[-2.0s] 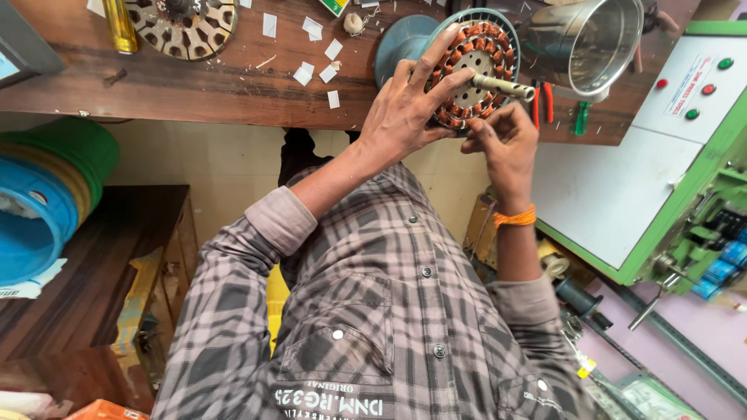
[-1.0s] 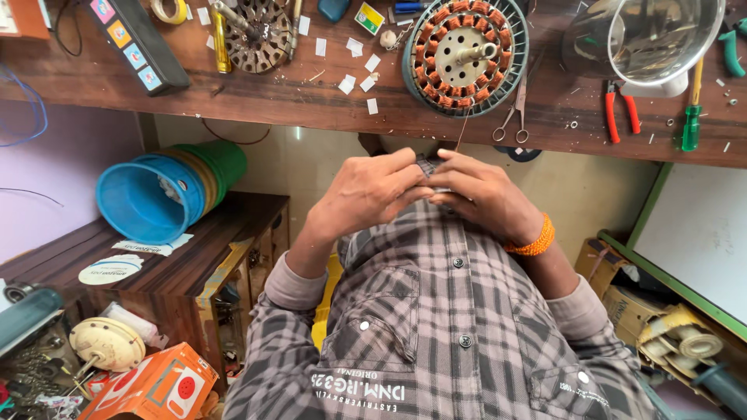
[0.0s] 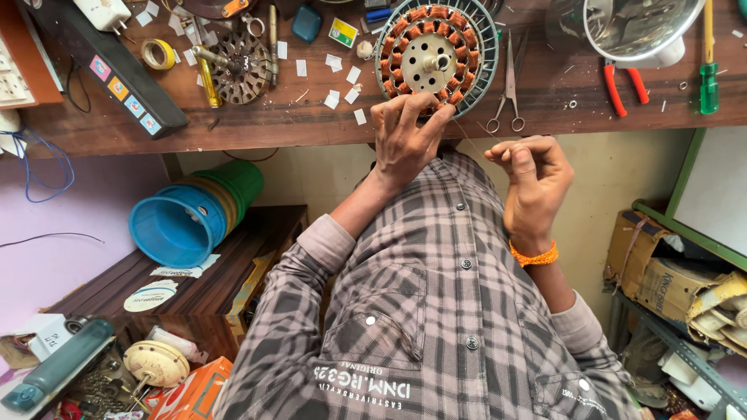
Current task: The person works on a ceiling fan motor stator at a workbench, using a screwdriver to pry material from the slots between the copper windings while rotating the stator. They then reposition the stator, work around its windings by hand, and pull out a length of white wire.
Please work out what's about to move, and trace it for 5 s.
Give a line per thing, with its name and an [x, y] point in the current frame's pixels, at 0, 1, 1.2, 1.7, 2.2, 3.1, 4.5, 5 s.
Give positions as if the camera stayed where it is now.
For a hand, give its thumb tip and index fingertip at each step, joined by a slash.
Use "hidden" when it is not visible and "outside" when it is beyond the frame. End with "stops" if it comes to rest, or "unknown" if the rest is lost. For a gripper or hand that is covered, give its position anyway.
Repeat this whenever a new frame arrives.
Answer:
left hand: [446, 116]/[451, 105] [462, 114]/[464, 91] [461, 114]/[465, 89] [463, 119]/[466, 92] [464, 116]/[465, 97] [460, 117]/[461, 110] [456, 119]/[462, 108] [452, 118]/[459, 108]
right hand: [522, 147]/[517, 152] [497, 116]/[498, 122] [493, 114]/[496, 118] [498, 117]/[503, 122] [496, 113]/[501, 119] [504, 132]/[513, 117] [488, 171]/[487, 152] [471, 186]/[453, 163]

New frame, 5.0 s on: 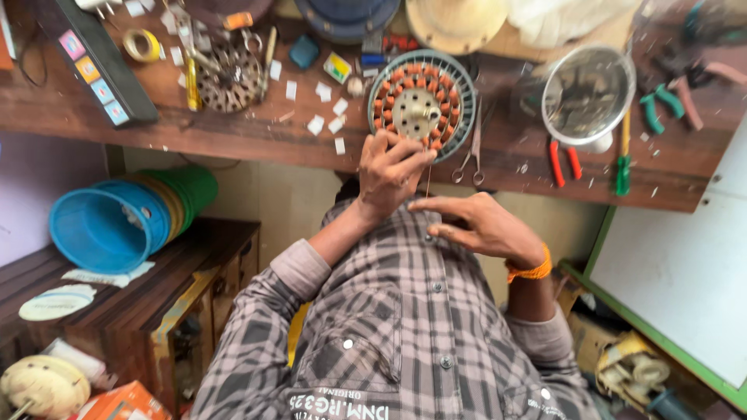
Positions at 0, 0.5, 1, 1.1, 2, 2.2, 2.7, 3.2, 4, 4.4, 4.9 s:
left hand: [424, 163]/[432, 155] [426, 154]/[431, 147] [426, 150]/[430, 146] [428, 149]/[431, 144] [432, 158]/[434, 153] [435, 157]/[437, 151] [435, 155]/[437, 150] [388, 128]/[372, 108] [461, 134]/[460, 128] [441, 147]/[438, 146] [429, 163]/[429, 160]
right hand: [435, 226]/[422, 204] [439, 183]/[437, 152] [448, 170]/[458, 135] [449, 175]/[466, 138] [544, 176]/[550, 161] [470, 175]/[479, 155] [507, 177]/[502, 179] [464, 71]/[457, 54] [533, 121]/[540, 118] [438, 153]/[435, 137] [451, 163]/[448, 160]

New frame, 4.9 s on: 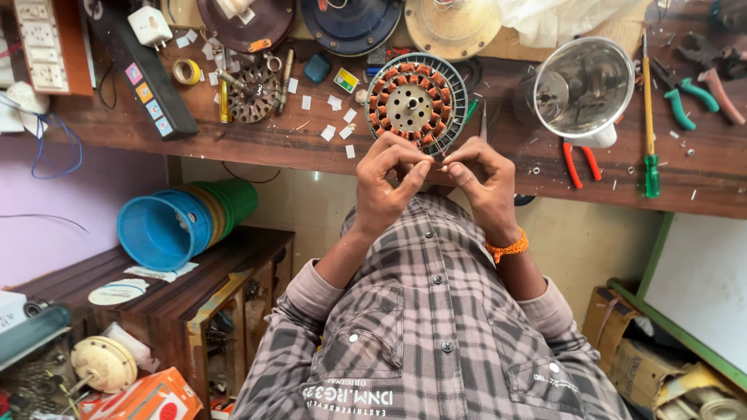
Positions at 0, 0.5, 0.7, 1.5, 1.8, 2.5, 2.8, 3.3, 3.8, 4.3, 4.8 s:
left hand: [428, 163]/[429, 160] [411, 157]/[405, 158] [434, 154]/[434, 138] [454, 141]/[447, 114] [456, 138]/[448, 114] [453, 143]/[451, 122] [452, 143]/[451, 129] [451, 142]/[448, 142] [448, 139]/[447, 137] stops
right hand: [453, 163]/[451, 162] [508, 153]/[500, 157] [506, 156]/[497, 160] [474, 152]/[472, 155] [472, 150]/[470, 154] [467, 147]/[468, 149] [468, 146]/[466, 148] [466, 179]/[472, 156] [470, 177]/[473, 167] [466, 185]/[456, 148] [482, 158]/[491, 126]

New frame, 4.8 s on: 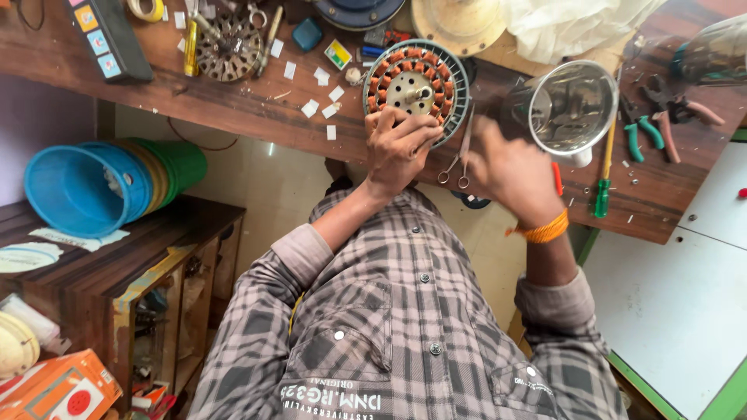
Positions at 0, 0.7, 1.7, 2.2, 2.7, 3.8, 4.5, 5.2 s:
left hand: [437, 136]/[440, 131] [441, 134]/[441, 128] [438, 136]/[442, 127] [436, 139]/[440, 129] [436, 137]/[439, 128] [396, 57]/[385, 51] [341, 101]/[342, 106] [348, 99]/[349, 103]
right hand: [463, 159]/[475, 130] [466, 147]/[478, 116] [482, 168]/[481, 159] [445, 133]/[450, 124] [571, 167]/[568, 168] [471, 87]/[469, 87] [428, 103]/[429, 98] [415, 114]/[418, 106]

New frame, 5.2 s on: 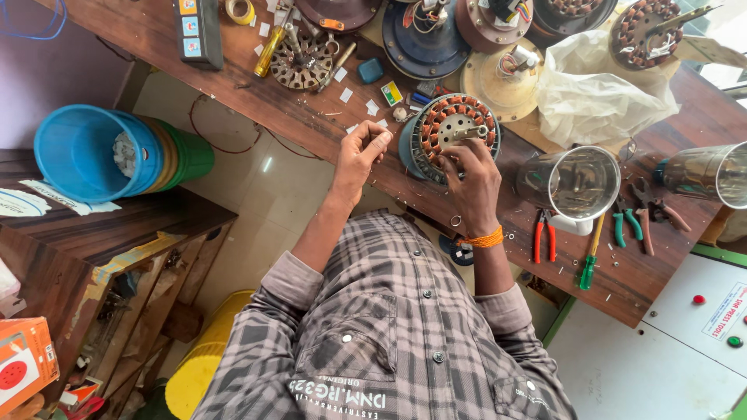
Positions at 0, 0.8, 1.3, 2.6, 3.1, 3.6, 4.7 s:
left hand: [390, 132]/[390, 136] [402, 124]/[405, 137] [388, 101]/[401, 114] [373, 240]/[374, 231] [370, 249]/[370, 239] [337, 259]/[339, 248] [398, 346]/[398, 334]
right hand: [444, 159]/[449, 153] [510, 212]/[509, 212] [475, 206]/[475, 207] [516, 256]/[508, 257] [528, 233]/[519, 236] [450, 283]/[443, 284] [492, 380]/[484, 375]

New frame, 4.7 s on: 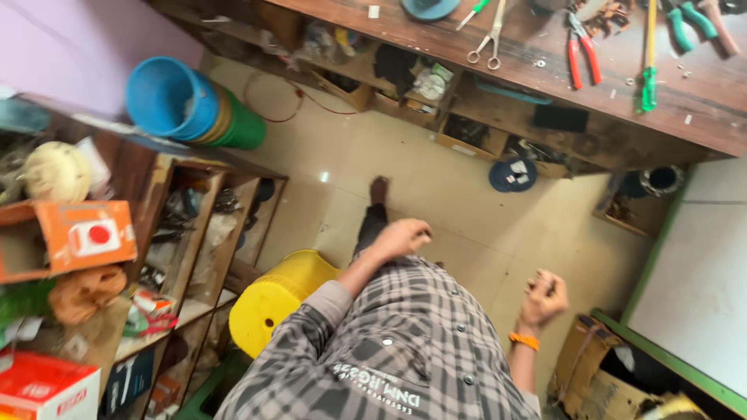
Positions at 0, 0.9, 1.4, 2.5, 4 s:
left hand: [439, 236]/[440, 227] [495, 265]/[504, 263] [491, 307]/[498, 303] [461, 269]/[468, 259] [505, 324]/[509, 315]
right hand: [555, 257]/[545, 256] outside outside [519, 283]/[509, 283] outside

